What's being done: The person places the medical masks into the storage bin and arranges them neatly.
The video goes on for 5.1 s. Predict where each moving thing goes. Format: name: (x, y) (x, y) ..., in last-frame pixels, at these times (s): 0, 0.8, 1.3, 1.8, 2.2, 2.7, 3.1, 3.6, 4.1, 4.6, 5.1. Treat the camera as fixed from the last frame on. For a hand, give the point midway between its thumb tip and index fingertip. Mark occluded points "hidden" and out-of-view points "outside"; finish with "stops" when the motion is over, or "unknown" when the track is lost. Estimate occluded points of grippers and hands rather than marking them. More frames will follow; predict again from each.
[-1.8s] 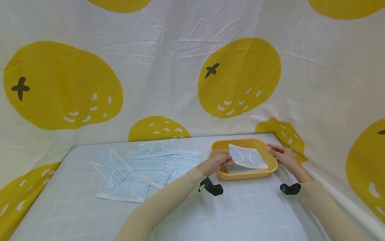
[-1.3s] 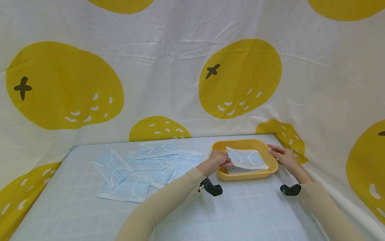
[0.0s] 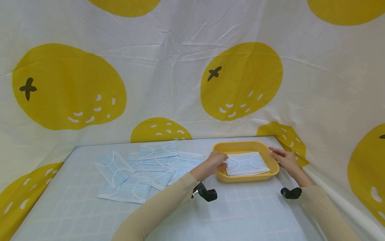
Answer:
left hand: (228, 159) (223, 157) (215, 160) (199, 160) (185, 158) (163, 155) (150, 151) (141, 145) (140, 146) (138, 147) (138, 150)

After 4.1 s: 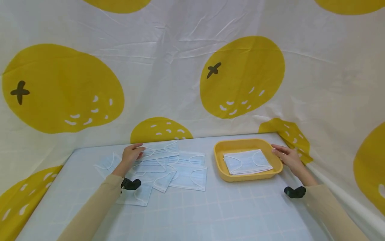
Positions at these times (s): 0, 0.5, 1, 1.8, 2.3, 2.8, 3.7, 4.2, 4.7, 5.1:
light blue medical mask: (160, 150) (160, 150) (159, 150) (160, 150) (160, 150) (160, 151) (158, 152) (156, 154) (151, 153) (149, 150)
left hand: (140, 147) (138, 148) (138, 150) (140, 152) (140, 152) (139, 152) (135, 153) (134, 156) (129, 155) (128, 154)

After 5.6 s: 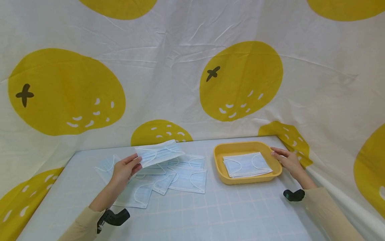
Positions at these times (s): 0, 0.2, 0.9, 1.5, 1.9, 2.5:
light blue medical mask: (159, 153) (164, 156) (180, 157) (196, 158) (209, 157) (225, 155)
left hand: (137, 158) (141, 159) (156, 160) (174, 161) (186, 159) (203, 155)

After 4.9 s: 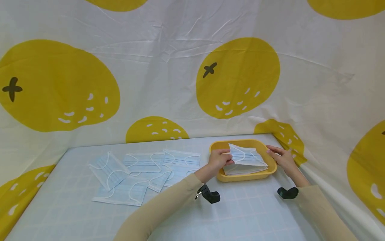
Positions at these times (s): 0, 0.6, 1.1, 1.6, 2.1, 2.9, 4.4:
left hand: (232, 154) (234, 156) (233, 158) (231, 161) (228, 165) (220, 157) (184, 164)

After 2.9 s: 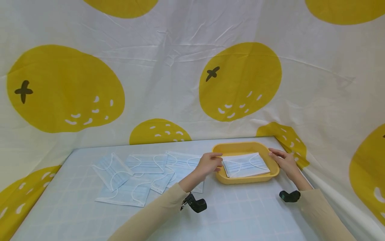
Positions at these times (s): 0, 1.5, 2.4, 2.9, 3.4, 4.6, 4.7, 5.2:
left hand: (222, 159) (186, 166) (161, 168) (148, 168) (138, 170) (105, 164) (103, 163) (99, 158)

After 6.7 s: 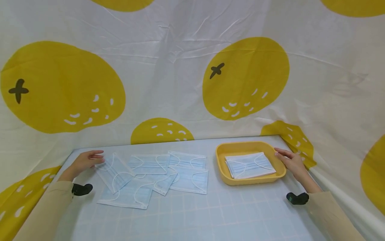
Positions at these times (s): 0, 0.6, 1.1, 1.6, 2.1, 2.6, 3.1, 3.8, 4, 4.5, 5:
left hand: (100, 157) (101, 160) (102, 163) (101, 166) (97, 167) (93, 169) (92, 174) (90, 176) (87, 176) (82, 175) (86, 176)

